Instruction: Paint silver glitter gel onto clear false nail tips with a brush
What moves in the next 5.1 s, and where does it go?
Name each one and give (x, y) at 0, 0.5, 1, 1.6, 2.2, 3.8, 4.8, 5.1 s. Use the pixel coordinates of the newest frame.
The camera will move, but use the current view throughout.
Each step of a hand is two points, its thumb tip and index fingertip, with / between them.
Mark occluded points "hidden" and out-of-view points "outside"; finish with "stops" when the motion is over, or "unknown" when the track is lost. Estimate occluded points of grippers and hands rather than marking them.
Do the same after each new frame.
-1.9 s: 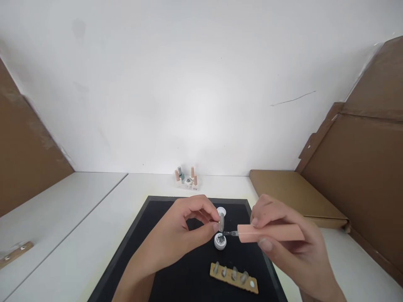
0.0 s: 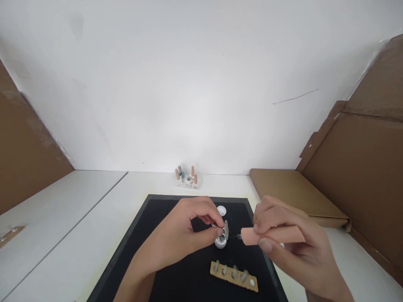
pink-handled nail brush: (269, 236) (264, 224) (261, 222) (261, 219) (270, 206) outside (280, 278) (277, 277)
clear nail tip on metal stand: (226, 230) (227, 238) (223, 235) (222, 232) (219, 228) outside (261, 281) (258, 282)
left hand: (219, 231)/(225, 237) (219, 238)/(225, 246) (226, 236)/(224, 243) (223, 232)/(224, 236) (219, 228)/(220, 234) outside (216, 281)/(207, 259) (216, 281)/(207, 259)
right hand: (254, 235)/(260, 245) (254, 223)/(254, 231) (248, 222)/(248, 227) (249, 216)/(250, 225) (259, 204)/(255, 207) outside (262, 284)/(267, 289) (260, 285)/(262, 288)

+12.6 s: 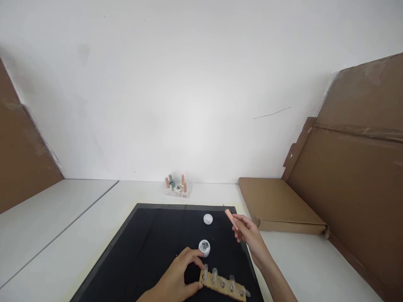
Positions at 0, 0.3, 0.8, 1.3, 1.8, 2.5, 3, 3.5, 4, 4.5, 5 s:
pink-handled nail brush: (232, 219) (229, 219) (226, 220) (223, 221) (215, 233) (211, 240) (213, 240) (210, 242) (210, 243) (211, 243) (222, 226)
small white jar lid: (208, 219) (208, 219) (208, 218) (197, 231) (204, 250) (204, 254) (204, 254) (204, 254) (205, 256) (205, 255) (195, 237)
left hand: (197, 288)/(206, 257) (192, 241)/(196, 238) (209, 213)/(210, 207) (194, 231)/(196, 218) (197, 244)/(199, 231) (196, 246)/(201, 237) (196, 246)/(201, 237) (198, 245)/(202, 236) (200, 245)/(202, 237) (200, 246)/(202, 236) (191, 235)/(194, 224)

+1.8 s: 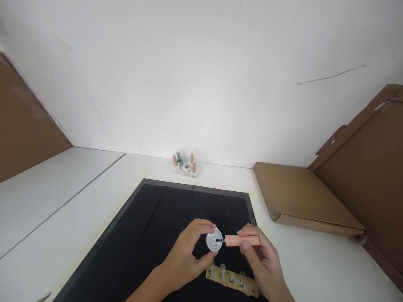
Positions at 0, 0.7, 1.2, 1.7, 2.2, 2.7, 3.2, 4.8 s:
pink-handled nail brush: (240, 241) (234, 250) (237, 250) (233, 253) (232, 254) (234, 255) (250, 231) hidden
small white jar lid: (214, 240) (214, 244) (214, 244) (215, 245) (215, 248) (216, 247) (204, 223) (198, 220)
left hand: (211, 245)/(216, 233) (210, 248)/(218, 240) (210, 248)/(218, 240) (212, 246)/(218, 239) (215, 248)/(219, 240) (215, 249)/(218, 239) (202, 229)/(207, 217) (217, 294)/(221, 290)
right hand: (243, 239)/(238, 238) (234, 250)/(231, 256) (237, 249)/(233, 255) (235, 254)/(228, 260) (235, 255)/(226, 261) (237, 256)/(227, 261) (254, 224)/(251, 234) unknown

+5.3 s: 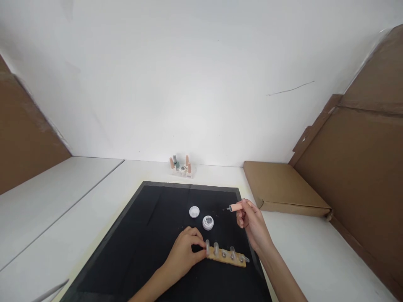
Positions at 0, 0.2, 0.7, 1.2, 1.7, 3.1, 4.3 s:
pink-handled nail brush: hidden (236, 208) (233, 209) (239, 203) (251, 192) (239, 182) (248, 186)
clear nail tip on metal stand: (207, 247) (207, 246) (206, 245) (204, 243) (193, 198) (210, 194) (211, 193)
left hand: (207, 251)/(209, 253) (208, 251)/(208, 255) (207, 250)/(208, 256) (207, 246)/(205, 254) (195, 205)/(193, 203) (211, 199)/(206, 200) (209, 197)/(205, 202)

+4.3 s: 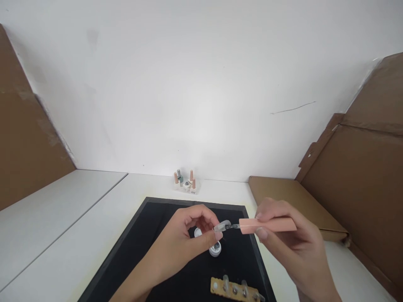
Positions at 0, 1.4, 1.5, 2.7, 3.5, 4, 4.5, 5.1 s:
pink-handled nail brush: (264, 226) (265, 231) (262, 232) (260, 231) (259, 233) (254, 235) (256, 237) (259, 240)
clear nail tip on metal stand: (223, 226) (224, 229) (225, 231) (232, 241) (224, 227) (223, 222) (223, 219) (221, 218)
left hand: (222, 231)/(218, 236) (217, 230)/(217, 235) (216, 231)/(219, 237) (216, 236)/(224, 245) (219, 228)/(223, 232) (222, 227)/(224, 233) (220, 225)/(221, 230) (218, 223)/(219, 227)
right hand: (254, 223)/(258, 227) (249, 216)/(259, 234) (247, 216)/(258, 236) (247, 218)/(258, 234) (249, 229)/(254, 232) (245, 228)/(247, 237) (248, 229)/(249, 241) (251, 228)/(252, 242)

